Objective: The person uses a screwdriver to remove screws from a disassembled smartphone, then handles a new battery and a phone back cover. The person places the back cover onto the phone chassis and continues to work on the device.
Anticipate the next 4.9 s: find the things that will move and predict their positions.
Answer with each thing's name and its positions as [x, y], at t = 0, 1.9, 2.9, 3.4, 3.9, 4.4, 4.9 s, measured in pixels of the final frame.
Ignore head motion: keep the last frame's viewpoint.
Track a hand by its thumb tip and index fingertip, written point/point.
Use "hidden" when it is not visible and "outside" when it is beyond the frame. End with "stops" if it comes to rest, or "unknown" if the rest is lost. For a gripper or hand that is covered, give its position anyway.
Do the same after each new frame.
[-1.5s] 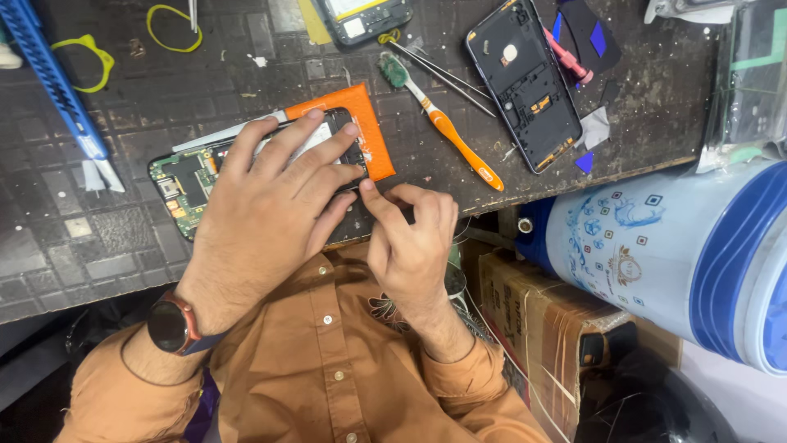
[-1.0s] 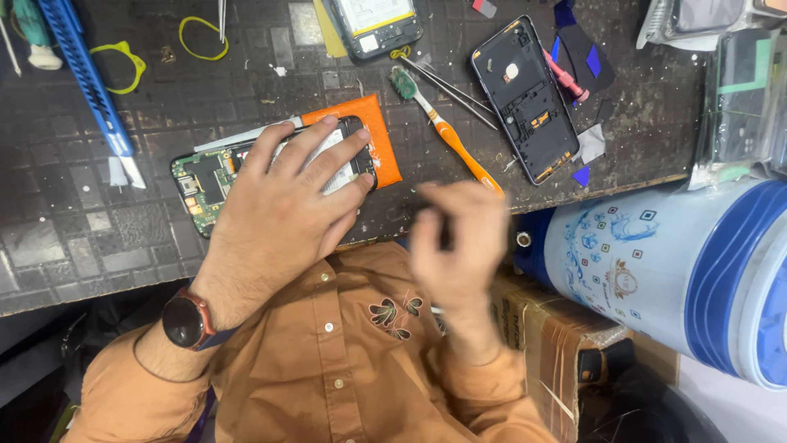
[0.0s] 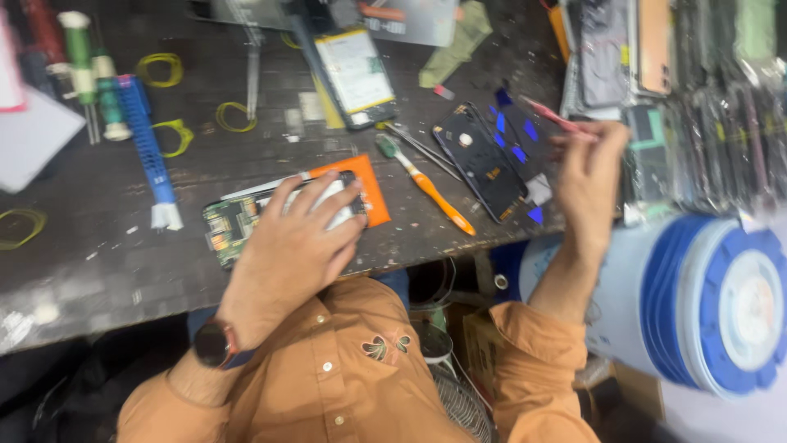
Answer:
pink precision screwdriver: [559, 121] [650, 318] [527, 174] [515, 164] [511, 162] [473, 192] [422, 200]
right hand: [581, 127]/[585, 126] [704, 354]/[702, 347] [531, 161]/[543, 166] [518, 153]/[528, 157] [514, 152]/[526, 155] [474, 186]/[509, 162] [401, 210]/[458, 162]

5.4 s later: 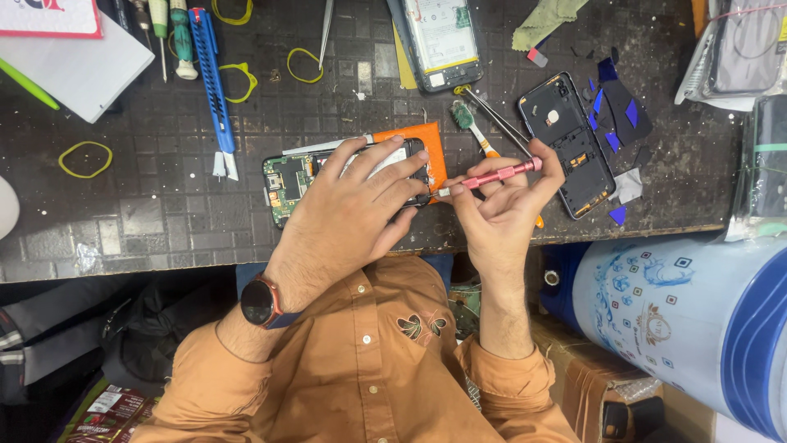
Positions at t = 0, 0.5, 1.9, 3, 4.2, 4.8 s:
pink precision screwdriver: [484, 178] [487, 191] [465, 202] hidden [464, 196] [535, 209]
right hand: [459, 183]/[530, 141] [453, 196]/[541, 160] [446, 210]/[492, 191] [439, 210]/[460, 194] [445, 205]/[491, 203] [509, 194]/[559, 204]

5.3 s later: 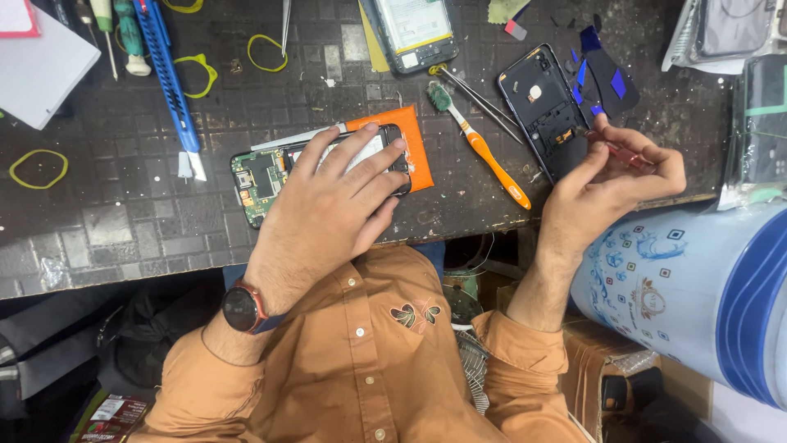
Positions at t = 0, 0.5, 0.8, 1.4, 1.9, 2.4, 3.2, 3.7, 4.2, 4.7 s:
pink precision screwdriver: [617, 150] [619, 151] [500, 144] [458, 122] [457, 122] [457, 122] [440, 150] [412, 142] [406, 142] [418, 137]
right hand: [605, 147]/[636, 150] [606, 138]/[669, 151] [477, 149]/[552, 110] [429, 126]/[504, 84] [426, 127]/[500, 87] [428, 127]/[500, 88] [406, 148]/[458, 120] [398, 156]/[421, 129] [403, 148]/[434, 115] [400, 145]/[452, 118]

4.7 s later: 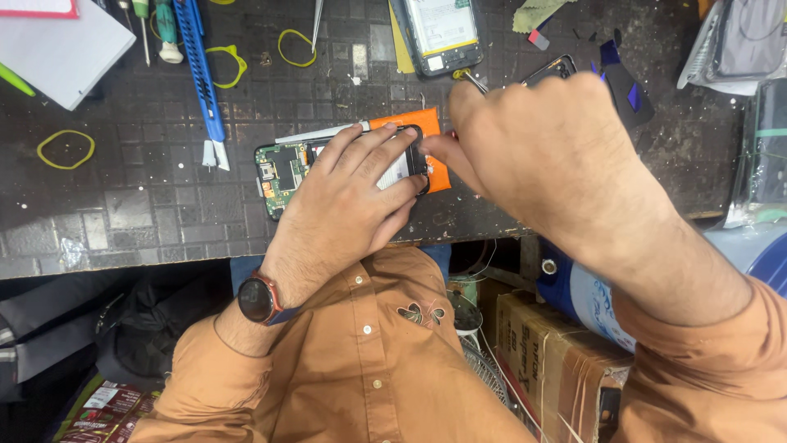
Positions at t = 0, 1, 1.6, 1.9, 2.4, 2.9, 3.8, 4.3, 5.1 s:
pink precision screwdriver: [450, 135] hidden [532, 70] [466, 127] [461, 116] [460, 121] [653, 217] [653, 217] [483, 109]
left hand: [410, 203]/[412, 183] [410, 204]/[415, 182] [407, 204]/[415, 179] [411, 203]/[400, 155] [411, 203]/[402, 156] [408, 203]/[418, 147] stops
right hand: [431, 142]/[486, 118] [439, 136]/[473, 114] [502, 85]/[497, 64] [433, 131]/[440, 126] [423, 128]/[428, 129] [422, 131]/[433, 132] [644, 205]/[697, 206] [648, 205]/[698, 205] [458, 114]/[536, 70]

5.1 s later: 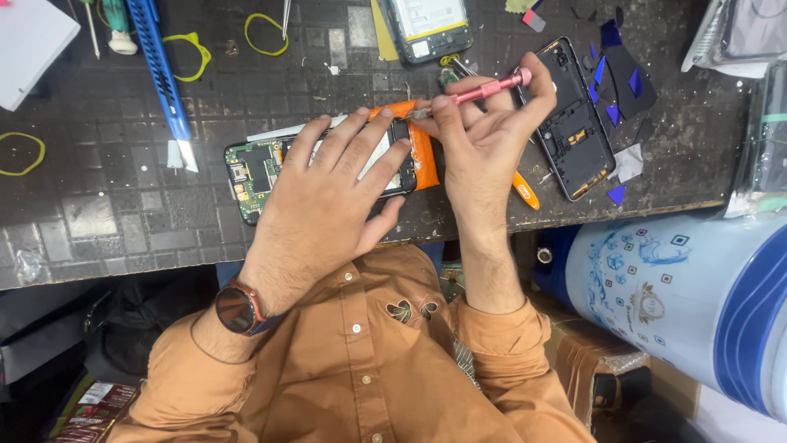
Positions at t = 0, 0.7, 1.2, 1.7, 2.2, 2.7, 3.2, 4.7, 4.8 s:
pink precision screwdriver: [470, 95] [465, 96] [468, 98] [454, 116] [433, 108] [420, 107] hidden hidden [430, 102]
right hand: [443, 100]/[525, 51] [438, 103]/[519, 59] [437, 107]/[523, 63] [419, 123]/[496, 87] [409, 120]/[428, 81] [422, 104]/[454, 70] [423, 102]/[461, 68] [423, 103]/[474, 79] [414, 101]/[455, 70]

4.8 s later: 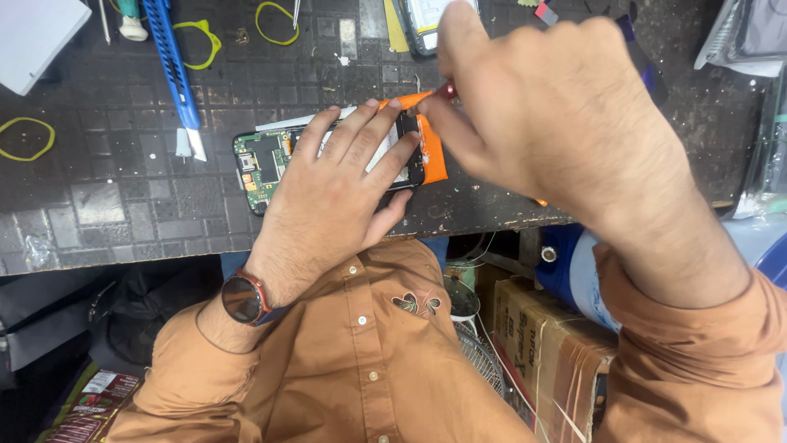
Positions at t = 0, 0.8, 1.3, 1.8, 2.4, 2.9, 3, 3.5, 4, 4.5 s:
pink precision screwdriver: [446, 91] [436, 84] [561, 167] [649, 182] [549, 158] [486, 106] [486, 105] [485, 107] [488, 112] [452, 99]
right hand: [430, 90]/[472, 60] [421, 97]/[452, 34] [519, 158]/[624, 156] [618, 179]/[712, 177] [519, 158]/[615, 129] [453, 109]/[535, 68] [454, 108]/[534, 66] [451, 110]/[532, 67] [444, 118]/[534, 83] [442, 107]/[448, 87]

